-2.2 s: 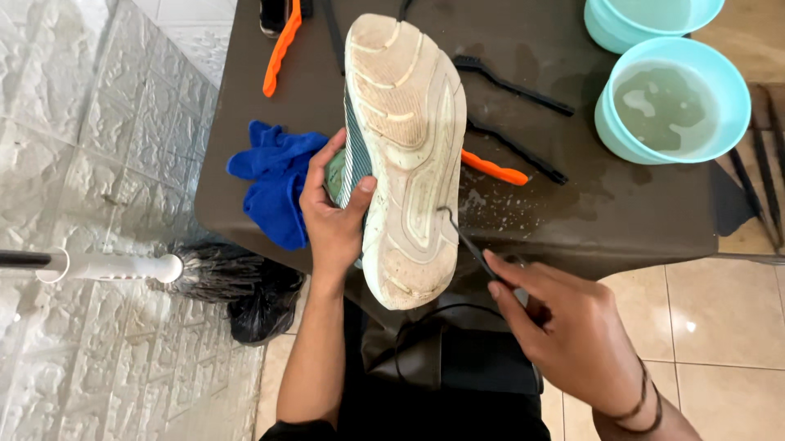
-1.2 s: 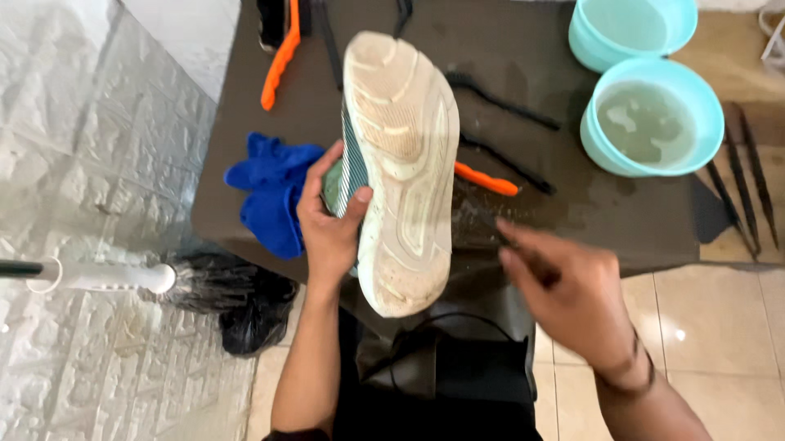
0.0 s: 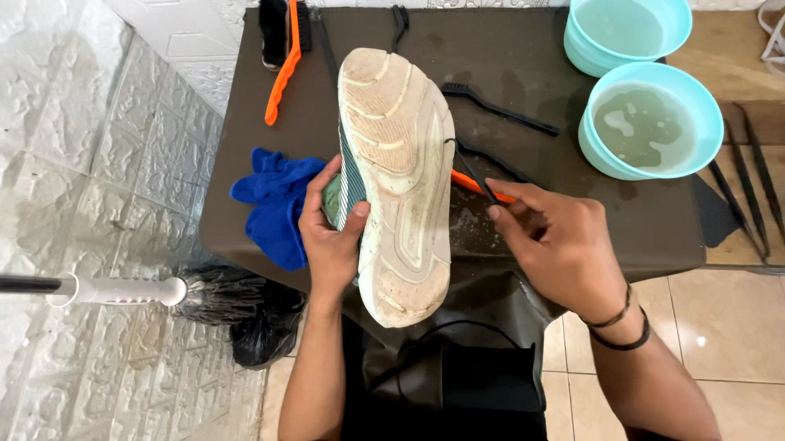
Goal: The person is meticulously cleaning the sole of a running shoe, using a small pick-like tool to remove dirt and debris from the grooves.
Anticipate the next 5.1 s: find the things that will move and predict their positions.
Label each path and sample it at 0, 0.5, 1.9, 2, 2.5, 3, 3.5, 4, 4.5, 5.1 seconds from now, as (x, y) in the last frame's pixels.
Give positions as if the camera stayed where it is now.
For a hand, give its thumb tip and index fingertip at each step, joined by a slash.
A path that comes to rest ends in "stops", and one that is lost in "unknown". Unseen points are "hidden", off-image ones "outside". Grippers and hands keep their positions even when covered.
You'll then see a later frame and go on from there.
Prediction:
black hooked pick tool: (500, 207) (496, 231) (491, 207) (492, 216) (494, 223) (484, 200) (468, 233) (459, 290) (442, 305) (445, 306)
left hand: (363, 202)/(338, 162) (365, 223)/(335, 171) (371, 225)/(343, 175) (370, 223)/(341, 174) (371, 224)/(344, 172) (373, 225)/(347, 173) (373, 223)/(346, 176) (372, 223)/(345, 176) (370, 221)/(343, 174) (374, 217)/(344, 173)
right hand: (498, 212)/(490, 186) (491, 234)/(489, 204) (486, 206)/(484, 174) (487, 213)/(483, 182) (488, 221)/(486, 194) (480, 203)/(479, 166) (463, 241)/(464, 202) (450, 299)/(453, 256) (434, 314)/(436, 270) (437, 316)/(439, 265)

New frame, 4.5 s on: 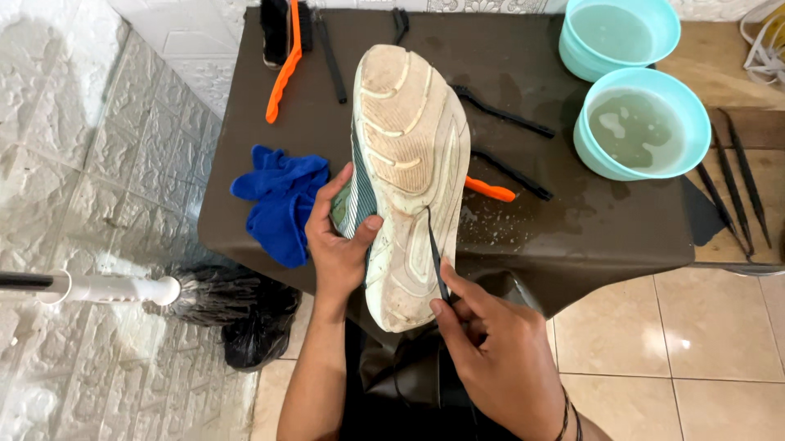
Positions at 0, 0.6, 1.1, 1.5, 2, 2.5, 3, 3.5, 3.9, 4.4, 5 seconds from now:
black hooked pick tool: (446, 300) (450, 301) (458, 314) (460, 330) (499, 304) (472, 234) (469, 225) (514, 207) (519, 201) (509, 216) (509, 208)
left hand: (375, 217)/(347, 172) (379, 213)/(348, 171) (386, 213)/(347, 181) (385, 205)/(355, 172) (385, 201)/(358, 167) (388, 213)/(360, 173) (388, 212)/(359, 173) (396, 212)/(362, 170) stops
right hand: (438, 309)/(441, 266) (442, 311)/(443, 261) (452, 323)/(444, 279) (455, 343)/(449, 293) (492, 317)/(485, 265) (477, 242)/(453, 208) (482, 231)/(454, 203) (523, 213)/(498, 199) (526, 203)/(502, 185) (515, 222)/(494, 201) (512, 216)/(495, 193)

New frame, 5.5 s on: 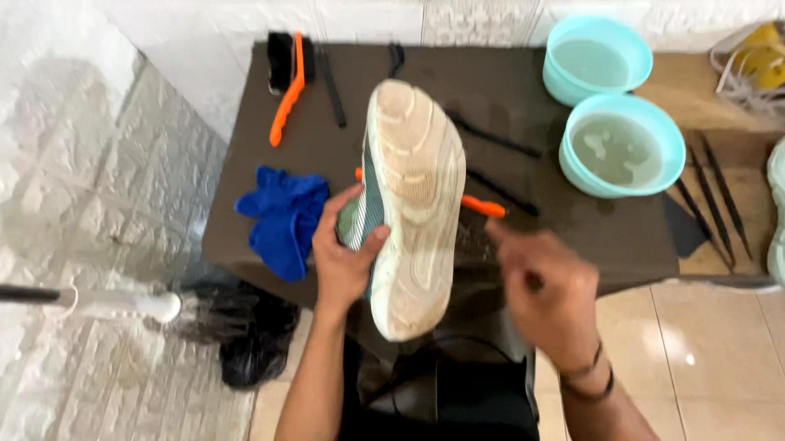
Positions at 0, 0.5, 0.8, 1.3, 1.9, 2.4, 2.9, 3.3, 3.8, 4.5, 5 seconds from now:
teal running shoe with cream sole: (411, 211) (409, 212) (419, 216) (399, 239) (399, 253) (403, 255) (409, 255) stops
black hooked pick tool: (503, 247) (621, 208) (492, 220) (466, 235) (478, 245) (474, 253) (468, 249) (493, 243) (482, 243) (481, 259) (473, 269)
left hand: (389, 227)/(357, 187) (373, 239)/(349, 180) (403, 260)/(373, 203) (351, 215)/(383, 146) (385, 209)/(406, 155) (399, 199)/(411, 158) (399, 193)/(409, 156) stops
right hand: (507, 251)/(491, 252) (624, 208)/(612, 193) (471, 229)/(487, 190) (417, 264)/(454, 206) (477, 250)/(462, 231) (481, 254)/(462, 238) (473, 253)/(456, 234) (502, 246)/(478, 232) (489, 250)/(467, 232) (487, 261)/(467, 248) (478, 268)/(457, 259)

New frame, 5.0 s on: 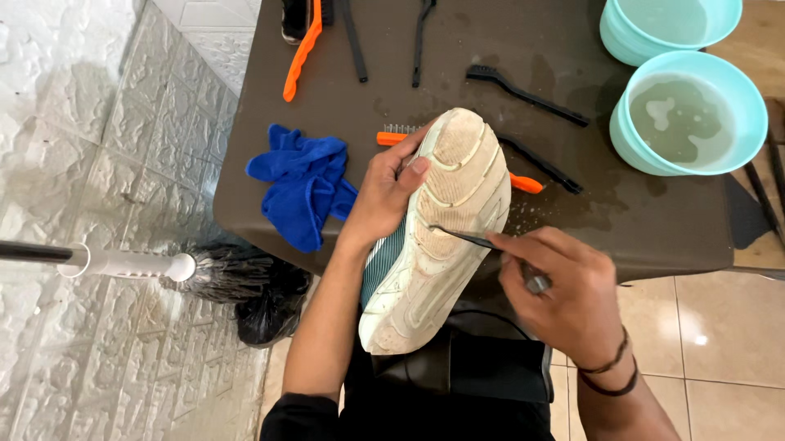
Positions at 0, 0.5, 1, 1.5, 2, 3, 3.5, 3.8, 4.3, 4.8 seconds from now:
black hooked pick tool: (508, 251) (500, 256) (509, 262) (503, 224) (469, 151) (480, 172) (490, 166) (512, 220) (465, 303) (466, 301)
right hand: (513, 250)/(490, 240) (504, 257)/(482, 241) (518, 260)/(492, 249) (512, 231)/(488, 220) (468, 160)/(476, 177) (476, 187)/(459, 194) (489, 172)/(469, 181) (510, 235)/(488, 209) (463, 301)/(448, 271) (465, 299)/(449, 266)

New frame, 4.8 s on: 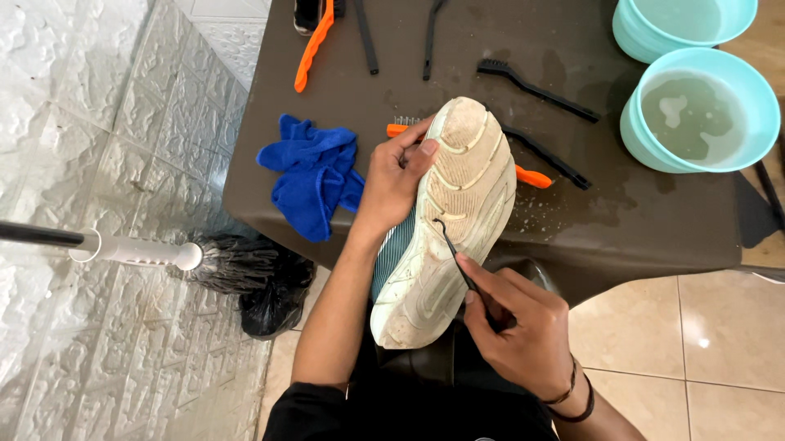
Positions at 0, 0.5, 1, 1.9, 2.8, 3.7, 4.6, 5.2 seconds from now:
black hooked pick tool: (476, 292) (479, 295) (488, 275) (492, 272) (521, 283) (516, 275) (553, 211) (563, 182)
left hand: (435, 142)/(447, 118) (436, 142)/(448, 115) (436, 145)/(446, 115) (435, 145)/(446, 118) (434, 145)/(445, 116) (437, 145)/(448, 118) (431, 164)/(454, 122) (434, 141)/(461, 119)
right hand: (475, 291)/(460, 257) (477, 293)/(463, 261) (488, 275)/(476, 240) (492, 272)/(480, 240) (516, 288)/(503, 249) (512, 280)/(501, 238) (549, 214)/(537, 200) (557, 181)/(548, 168)

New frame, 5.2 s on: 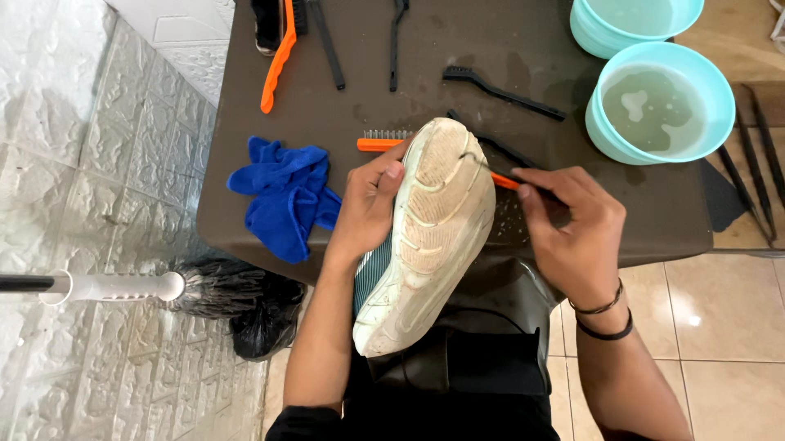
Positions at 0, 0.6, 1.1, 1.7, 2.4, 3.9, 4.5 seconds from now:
black hooked pick tool: (531, 187) (529, 204) (540, 209) (547, 199) (560, 213) (568, 199) (569, 199)
right hand: (525, 187)/(516, 174) (514, 206)/(506, 191) (537, 207)/(527, 194) (543, 205)/(527, 194) (549, 214)/(542, 201) (560, 204)/(555, 191) (562, 206)/(557, 192)

